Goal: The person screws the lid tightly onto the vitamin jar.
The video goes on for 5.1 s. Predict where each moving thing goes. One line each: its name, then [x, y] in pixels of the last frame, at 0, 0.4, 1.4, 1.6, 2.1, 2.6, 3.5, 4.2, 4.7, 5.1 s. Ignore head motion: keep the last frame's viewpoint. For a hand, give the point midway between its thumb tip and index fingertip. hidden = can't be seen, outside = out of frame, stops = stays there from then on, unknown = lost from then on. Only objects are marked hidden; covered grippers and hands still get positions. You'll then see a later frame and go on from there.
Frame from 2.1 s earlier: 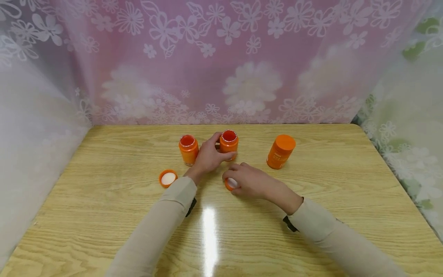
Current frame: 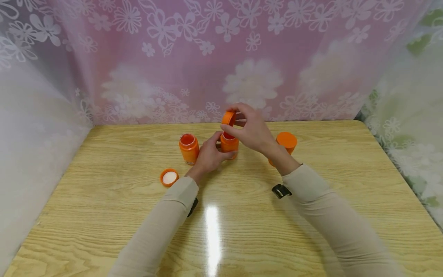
orange jar lid: [228, 120] [231, 122] [230, 128] [229, 130] stops
right hand: [229, 119] [232, 122] [233, 134] [233, 135] [233, 138] [229, 132] [229, 138] stops

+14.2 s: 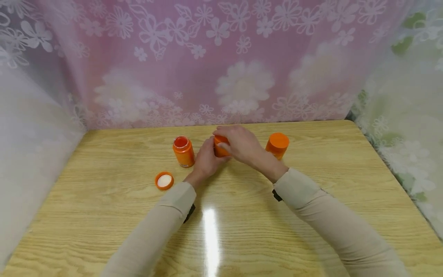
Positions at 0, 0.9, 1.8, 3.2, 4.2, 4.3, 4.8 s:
orange jar lid: [164, 181] hidden [164, 181] [206, 184] stops
left hand: [230, 147] [190, 160] [175, 180] [214, 187] [174, 159] [176, 156] [186, 149]
right hand: [220, 139] [241, 147] unknown

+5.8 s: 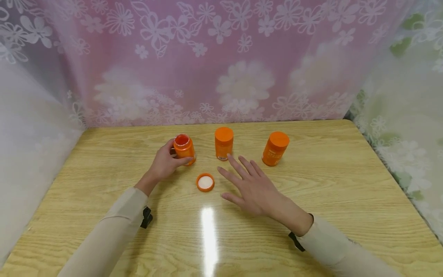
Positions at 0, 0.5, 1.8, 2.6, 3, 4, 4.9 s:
orange jar lid: [206, 182] [206, 182] [200, 179] [187, 138] [181, 128] [180, 136] [181, 138]
right hand: [225, 181] [208, 185] [201, 180] [184, 139] [182, 129] [184, 141] [177, 134]

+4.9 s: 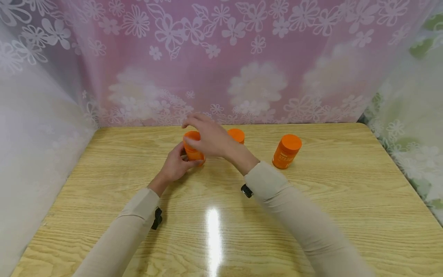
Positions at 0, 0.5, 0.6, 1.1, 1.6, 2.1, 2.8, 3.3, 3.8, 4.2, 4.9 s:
right hand: [189, 135] [191, 145] [190, 145] [191, 145] [184, 135] [190, 147] [183, 133] [188, 147] [189, 143] [187, 144] [191, 145]

